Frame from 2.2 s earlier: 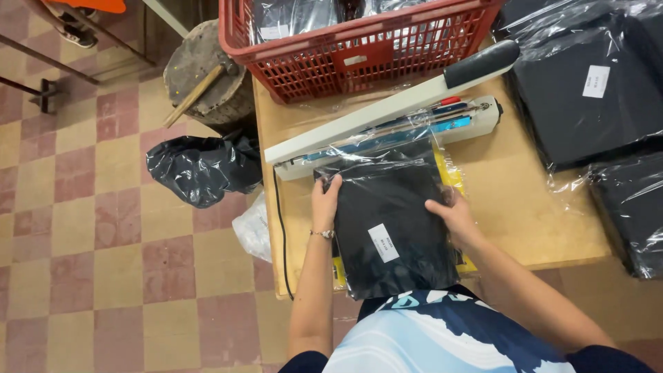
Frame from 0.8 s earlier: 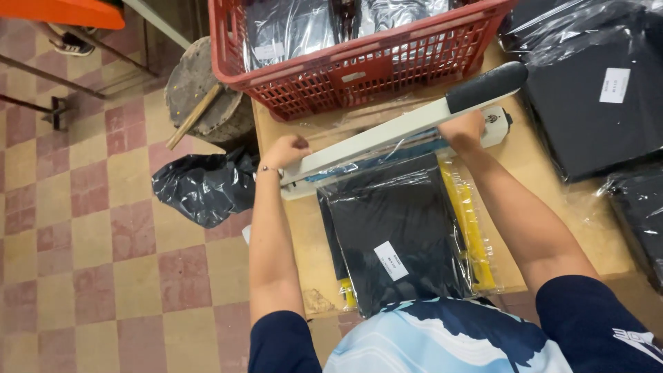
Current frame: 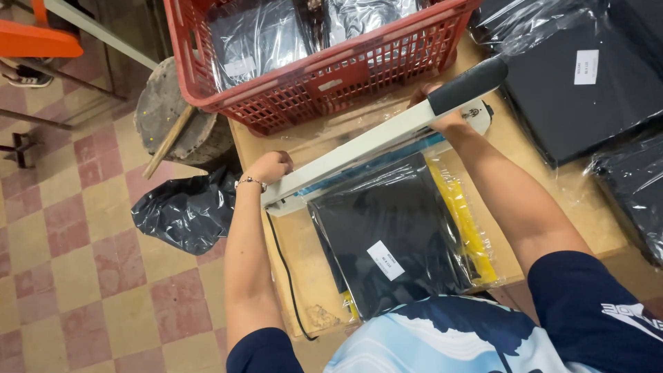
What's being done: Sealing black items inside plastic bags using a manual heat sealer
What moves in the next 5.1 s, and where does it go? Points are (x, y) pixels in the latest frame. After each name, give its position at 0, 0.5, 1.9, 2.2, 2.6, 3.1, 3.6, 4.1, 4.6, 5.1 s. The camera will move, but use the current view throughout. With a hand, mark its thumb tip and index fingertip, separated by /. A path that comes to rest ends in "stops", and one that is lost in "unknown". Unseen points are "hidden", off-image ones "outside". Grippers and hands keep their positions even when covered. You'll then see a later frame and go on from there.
white heat sealer arm with black grip: (385, 133) (385, 133) (378, 150) (373, 153) stops
left hand: (290, 167)/(293, 166) (284, 160)/(289, 160) (310, 156)/(313, 157) (309, 157)/(313, 156) (339, 237)/(322, 239) (360, 242)/(344, 236) (360, 241)/(341, 234) (359, 241)/(344, 234) (360, 241)/(345, 235) (364, 240)/(353, 237)
right hand: (409, 109)/(411, 103) (402, 106)/(405, 103) (384, 133)/(405, 124) (383, 141)/(404, 130) (385, 140)/(407, 130) (385, 140)/(408, 129) (386, 142)/(406, 130) stops

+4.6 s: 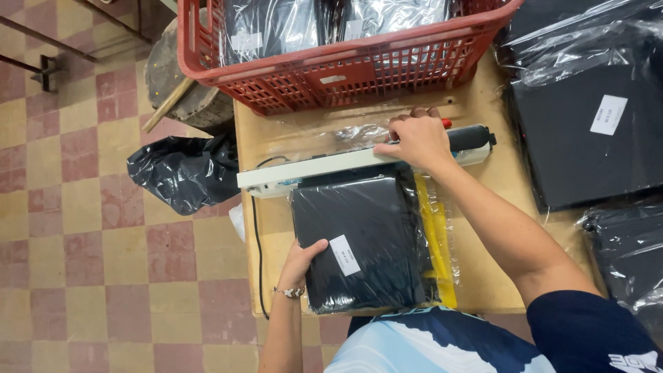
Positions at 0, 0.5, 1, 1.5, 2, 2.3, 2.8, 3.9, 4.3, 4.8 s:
black packet in clear bag with white label: (356, 242) (361, 239) (361, 240) (362, 240) (362, 242) (361, 243) (361, 248) (376, 279) (167, 30) outside
left hand: (330, 241)/(320, 230) (334, 240)/(326, 234) (334, 241)/(326, 234) (333, 241)/(326, 234) (333, 245)/(326, 238) (330, 242)/(324, 238) (332, 252)/(322, 238) (349, 298)/(333, 272) (140, 142)/(53, 104) outside
right hand: (374, 148)/(400, 141) (375, 148)/(397, 141) (378, 147)/(398, 140) (376, 146)/(398, 138) (374, 147)/(396, 140) (371, 148)/(393, 139) (383, 193)/(405, 193) (456, 199)/(447, 206) (593, 230)/(582, 239) (611, 264)/(602, 267)

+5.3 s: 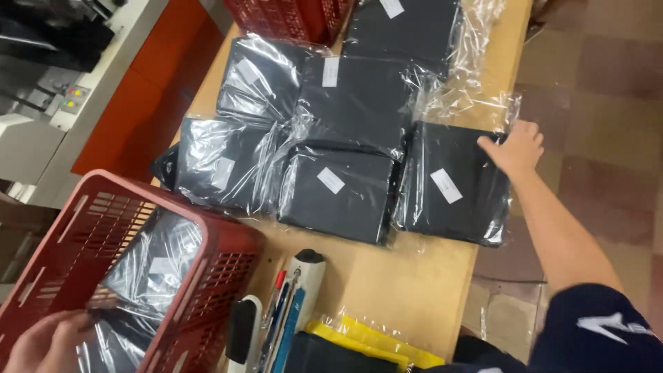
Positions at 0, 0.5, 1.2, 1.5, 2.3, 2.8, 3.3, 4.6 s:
black packet in clear bag with white label: (456, 184) (437, 194) (386, 285) outside outside outside outside outside
left hand: (91, 320)/(96, 319) (400, 319)/(400, 304) (383, 333)/(374, 324) outside outside outside outside outside
right hand: (480, 143)/(513, 130) (481, 169)/(483, 168) (492, 334)/(480, 292) outside outside (254, 234)/(245, 232) (304, 336)/(303, 330) (280, 337)/(287, 332)

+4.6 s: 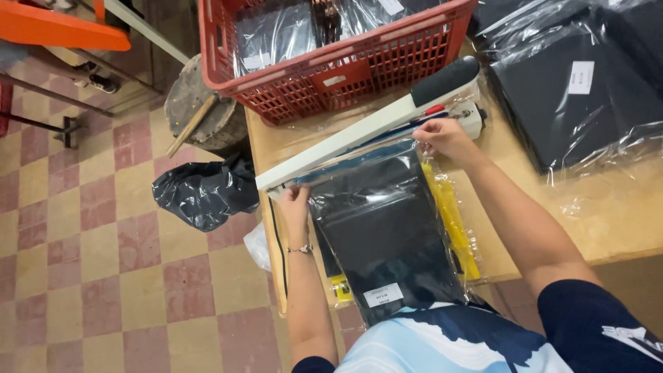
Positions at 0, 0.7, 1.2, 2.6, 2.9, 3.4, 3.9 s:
black packet in clear bag with white label: (385, 243) (385, 247) (384, 247) (383, 231) (379, 229) stops
left hand: (306, 183)/(304, 185) (291, 179)/(276, 175) (299, 173)/(293, 163) (302, 156)/(303, 154) (301, 154)/(300, 156) (282, 150)/(285, 151) (342, 142)/(342, 139)
right hand: (412, 133)/(417, 137) (369, 159)/(370, 138) (327, 174)/(322, 161) (421, 123)/(431, 119) (409, 116)/(419, 112) (397, 118)/(407, 114) (399, 111)/(408, 109)

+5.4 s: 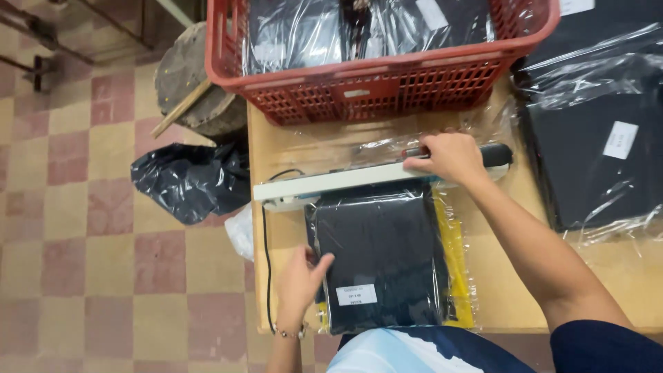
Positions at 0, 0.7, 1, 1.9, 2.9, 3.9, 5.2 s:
black packet in clear bag with white label: (379, 259) (376, 259) (371, 260) (375, 257) (377, 256) (377, 254) (408, 248)
white heat sealer arm with black grip: (383, 173) (381, 172) (379, 175) (375, 174) (374, 170) (364, 142) (364, 142)
left hand: (334, 253)/(316, 257) (356, 263)/(335, 250) (354, 263)/(336, 249) (354, 264)/(345, 249) (355, 264)/(344, 252) (356, 292)/(345, 263) (400, 296)/(375, 256)
right hand: (403, 163)/(428, 155) (402, 162)/(425, 156) (401, 164)/(424, 157) (399, 163)/(423, 156) (399, 160)/(420, 152) (427, 201)/(440, 204) (519, 250)/(499, 240)

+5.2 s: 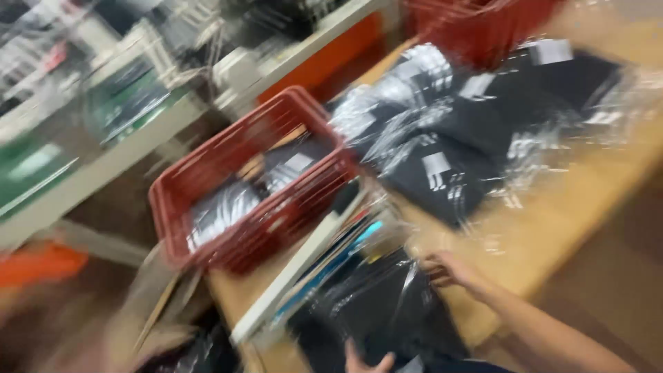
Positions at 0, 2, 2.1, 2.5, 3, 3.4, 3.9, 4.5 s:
black packet in clear bag with white label: (385, 316) (232, 194) stops
black packet in clear bag with white label: (368, 119) (368, 119) (368, 119) (366, 119) (409, 119) (581, 189) (471, 372) (376, 339)
right hand: (434, 255)/(422, 259) (427, 98)/(440, 101) (422, 104)/(437, 111) (419, 109)/(422, 115) (391, 23)/(399, 39) (548, 38)/(542, 65) (476, 304)/(503, 331) (371, 286)/(371, 267)

